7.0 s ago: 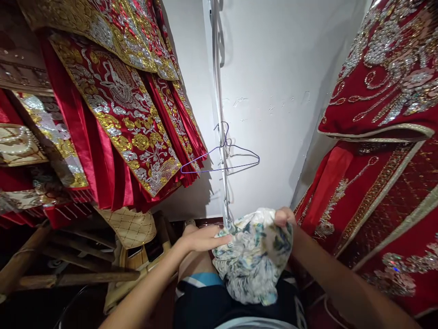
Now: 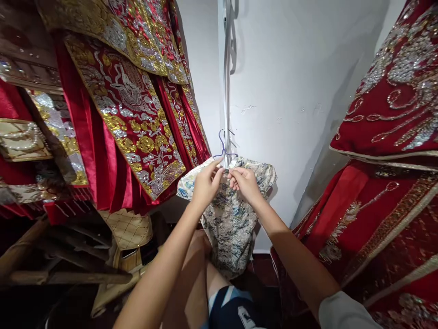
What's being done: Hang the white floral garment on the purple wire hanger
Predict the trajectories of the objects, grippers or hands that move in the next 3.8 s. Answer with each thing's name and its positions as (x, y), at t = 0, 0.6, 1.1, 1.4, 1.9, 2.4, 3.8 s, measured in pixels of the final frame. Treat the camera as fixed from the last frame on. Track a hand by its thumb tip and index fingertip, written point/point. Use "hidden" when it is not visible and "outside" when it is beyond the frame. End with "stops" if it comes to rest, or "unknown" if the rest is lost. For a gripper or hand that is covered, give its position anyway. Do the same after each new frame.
white floral garment: (229, 215) (225, 207) (237, 242) (258, 277) (249, 261) (232, 229) (226, 225)
purple wire hanger: (226, 154) (226, 154) (226, 154) (226, 154) (226, 154) (226, 154) (239, 168)
right hand: (229, 168)/(229, 177) (232, 211)/(234, 221) (245, 227)/(250, 240) unknown

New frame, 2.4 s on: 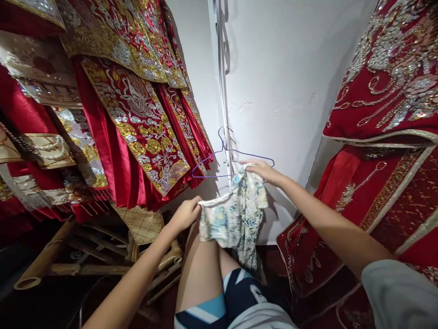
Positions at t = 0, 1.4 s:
left hand: (205, 210)/(204, 216) (201, 165)/(203, 167)
right hand: (250, 168)/(243, 163) (242, 179)/(246, 182)

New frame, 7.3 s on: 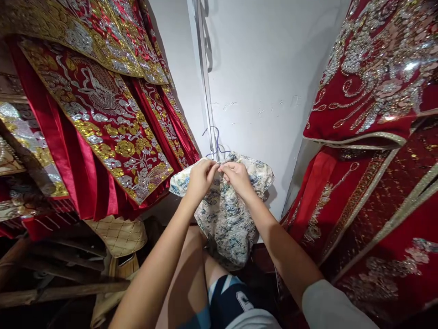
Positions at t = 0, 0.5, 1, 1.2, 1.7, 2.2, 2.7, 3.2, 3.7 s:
white floral garment: (226, 212) (217, 200) (228, 249) (226, 241) (222, 219) (213, 213) (225, 212) (235, 212) (232, 211)
purple wire hanger: (218, 154) (218, 154) (218, 154) (218, 154) (218, 154) (218, 154) (227, 163) (221, 155) (220, 157)
right hand: (221, 169)/(219, 173) (228, 211)/(228, 217) (232, 205)/(224, 210) (232, 193)/(219, 205) (239, 176)/(233, 173) (239, 179)/(242, 184) (252, 177)/(251, 165) (254, 157)/(249, 164) (276, 156)/(263, 165)

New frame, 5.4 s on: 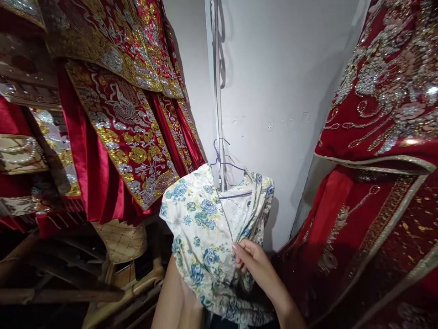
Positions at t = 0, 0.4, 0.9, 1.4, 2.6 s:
white floral garment: (216, 238) (212, 230) (218, 230) (232, 216) (228, 213)
left hand: (197, 247)/(207, 244) (218, 259)/(213, 241) (203, 250)/(190, 241) (232, 260)/(235, 267) (250, 265)/(255, 260)
right hand: (232, 243)/(237, 259) (228, 246)/(233, 263) (242, 241)/(244, 259) (227, 249)/(228, 268) (226, 170)/(222, 178)

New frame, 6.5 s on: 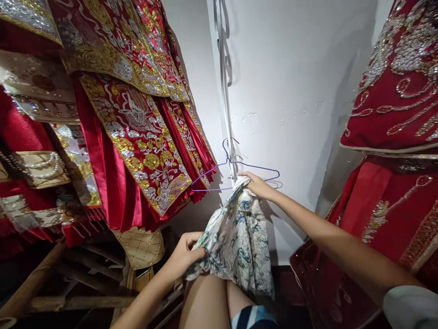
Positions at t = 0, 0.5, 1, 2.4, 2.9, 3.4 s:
white floral garment: (238, 239) (236, 235) (242, 234) (246, 230) (261, 227) (223, 286)
purple wire hanger: (233, 173) (233, 173) (233, 173) (233, 168) (235, 162) (183, 227)
left hand: (208, 251)/(201, 253) (212, 232)/(203, 240) (206, 195)/(210, 195) (201, 177)/(199, 185) (210, 174)/(212, 179) (195, 179)/(201, 200)
right hand: (244, 185)/(237, 177) (260, 188)/(265, 191) (268, 193)/(270, 195) unknown

